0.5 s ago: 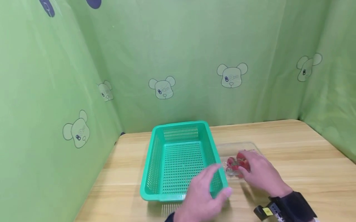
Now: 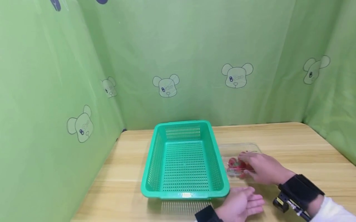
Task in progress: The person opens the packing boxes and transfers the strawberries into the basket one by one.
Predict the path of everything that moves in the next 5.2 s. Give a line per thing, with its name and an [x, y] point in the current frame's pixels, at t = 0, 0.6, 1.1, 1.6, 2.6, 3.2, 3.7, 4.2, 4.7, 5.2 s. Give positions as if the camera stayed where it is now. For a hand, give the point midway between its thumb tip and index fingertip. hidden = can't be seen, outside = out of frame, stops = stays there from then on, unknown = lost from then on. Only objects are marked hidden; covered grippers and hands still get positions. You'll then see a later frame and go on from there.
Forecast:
left hand: [261, 188] [254, 171] [256, 172] [256, 172] [250, 194] [161, 152] [155, 159] [158, 160] stops
right hand: [247, 168] [255, 165] [257, 163] [258, 131] [261, 154] [261, 169] [262, 167] [258, 163] [255, 159] [250, 155]

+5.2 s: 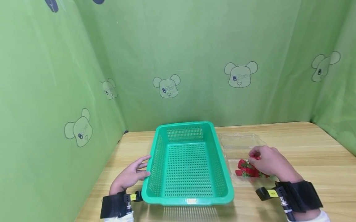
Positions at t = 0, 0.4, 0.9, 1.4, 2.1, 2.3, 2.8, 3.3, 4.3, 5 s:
red strawberry: [255, 158] [252, 156] [245, 156] [237, 154] [226, 155] [224, 155] [216, 155] [212, 159] [204, 167] [205, 175]
right hand: [256, 158] [253, 155] [247, 154] [239, 152] [229, 154] [226, 153] [220, 155] [216, 158] [211, 167] [210, 173]

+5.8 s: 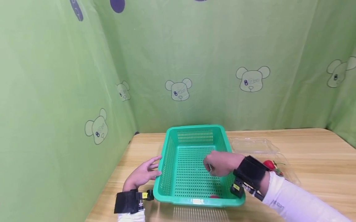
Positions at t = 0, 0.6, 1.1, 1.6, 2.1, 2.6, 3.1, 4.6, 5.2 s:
right hand: [219, 172] [219, 168] [228, 160] [240, 154] [253, 156] [259, 162] [259, 166] stops

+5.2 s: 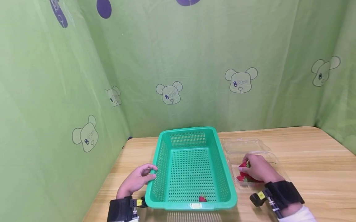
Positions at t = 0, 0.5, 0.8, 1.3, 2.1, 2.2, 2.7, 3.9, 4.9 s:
red strawberry: [244, 166] [245, 165] [245, 165] [246, 164] [247, 162] [247, 162] [246, 161] [241, 159] [233, 159]
right hand: [249, 166] [249, 167] [249, 166] [249, 164] [248, 163] [248, 163] [248, 162] [243, 158] [236, 159]

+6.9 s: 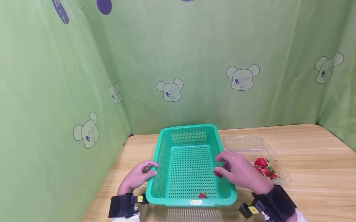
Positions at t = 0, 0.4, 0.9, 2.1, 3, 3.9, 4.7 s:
red strawberry: [218, 173] [173, 188] stops
right hand: [224, 165] [224, 165] [230, 160] [244, 161] [247, 170] [247, 174] [245, 169]

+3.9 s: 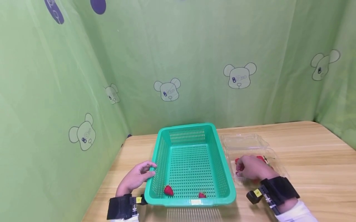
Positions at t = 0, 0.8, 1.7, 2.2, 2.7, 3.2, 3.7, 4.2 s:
red strawberry: [240, 173] [239, 170] [238, 165] [237, 163] [237, 162] [236, 160] stops
right hand: [246, 173] [244, 168] [243, 164] [243, 163] [242, 161] [242, 160] [241, 159] [241, 158]

